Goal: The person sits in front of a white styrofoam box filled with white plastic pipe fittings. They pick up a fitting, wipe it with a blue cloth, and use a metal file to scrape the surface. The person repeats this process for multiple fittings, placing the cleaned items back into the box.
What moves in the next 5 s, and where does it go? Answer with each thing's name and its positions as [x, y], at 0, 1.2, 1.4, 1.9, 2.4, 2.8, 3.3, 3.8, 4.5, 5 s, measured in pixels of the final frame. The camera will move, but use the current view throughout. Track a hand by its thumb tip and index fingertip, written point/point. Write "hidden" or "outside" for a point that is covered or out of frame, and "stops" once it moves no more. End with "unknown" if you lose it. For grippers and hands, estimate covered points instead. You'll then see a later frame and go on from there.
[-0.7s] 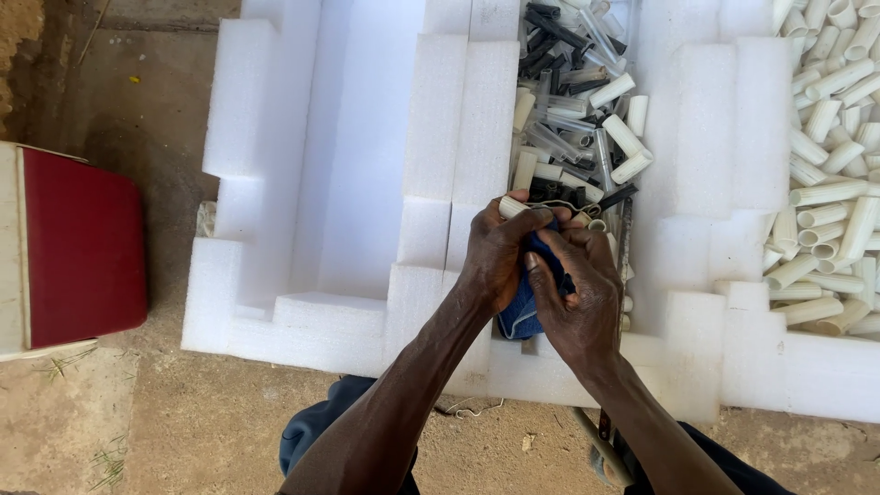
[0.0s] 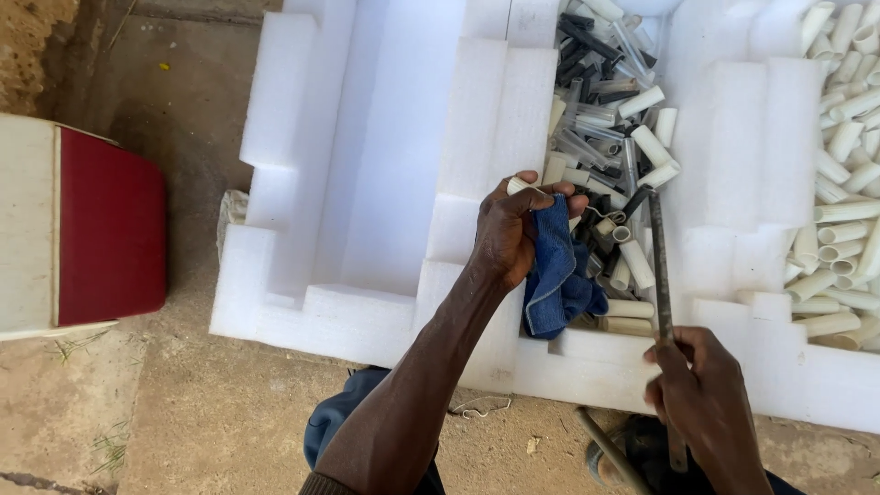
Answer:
blue cloth: [557, 272] [557, 282] [554, 284] [555, 285] [547, 284] [552, 279] [550, 275] [546, 279] [542, 285] [555, 280]
thin metal file blade: [665, 327] [599, 351] [587, 346] [574, 365] [574, 343] [579, 357] [582, 354] [587, 338] [580, 341] [559, 362]
short white pipe fitting: [521, 188] [533, 206] [530, 206] [522, 206] [511, 206] [511, 203] [505, 201] [516, 219] [524, 217] [520, 226]
left hand: [547, 203]/[531, 181] [529, 161]/[545, 191] [528, 162]/[542, 193] [520, 159]/[533, 192] [512, 168]/[525, 199] [518, 170]/[523, 191] [507, 160]/[510, 190] [521, 168]/[533, 180] [541, 166]/[560, 157] [549, 190]/[556, 160]
right hand: [659, 341]/[653, 350] [623, 422]/[618, 371] [605, 409]/[602, 366] [590, 384]/[574, 344] [563, 325]/[562, 290] [561, 318]/[535, 296] [563, 318]/[531, 298] [575, 315]/[565, 285] [567, 297]/[549, 298] [549, 318]/[533, 324]

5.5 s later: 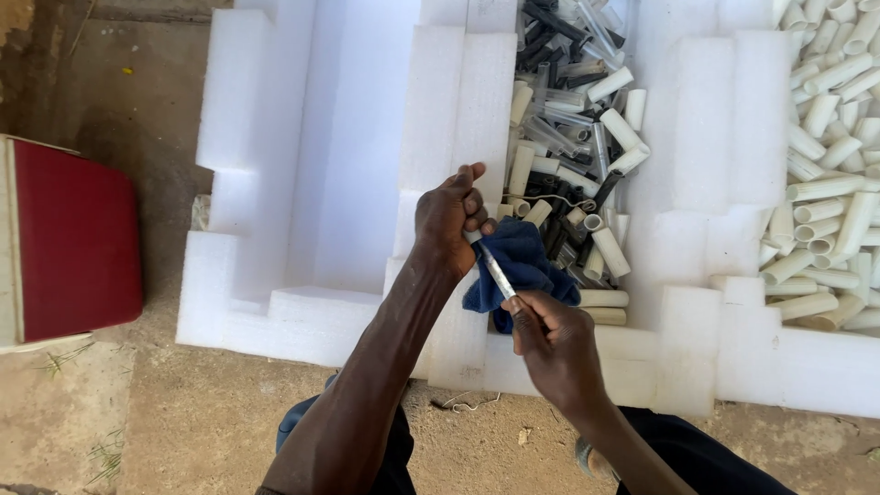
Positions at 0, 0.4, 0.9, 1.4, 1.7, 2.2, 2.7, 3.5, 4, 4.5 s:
blue cloth: [518, 271] [516, 269] [519, 270] [522, 273] [513, 275] [514, 268] [515, 262] [493, 243] [530, 265] [518, 256]
thin metal file blade: [536, 344] [535, 354] [528, 358] [533, 361] [558, 350] [547, 358] [547, 348] [499, 322] [498, 339] [504, 336]
short white pipe fitting: [472, 231] [482, 219] [484, 227] [485, 230] [484, 219] [463, 216] [427, 175] hidden hidden hidden
white pipe fitting: [627, 161] [627, 161] [627, 161] [627, 161] [627, 161] [627, 161] [627, 161] [627, 161] [627, 161] [612, 82]
left hand: [469, 166]/[487, 167] [473, 145]/[512, 148] [487, 150]/[516, 144] [500, 166]/[531, 163] [496, 165]/[517, 157] [468, 147]/[493, 144] [400, 132]/[430, 136] [781, 223]/[762, 217] [595, 166]/[582, 157] [615, 95]/[604, 108]
right hand: [511, 309]/[499, 310] [521, 307]/[502, 318] [513, 318]/[499, 324] [520, 315]/[506, 321] [530, 295]/[511, 305] [525, 304]/[508, 316] [534, 290]/[515, 298] [492, 274]/[478, 280] [509, 276]/[490, 282] [512, 286]/[500, 281]

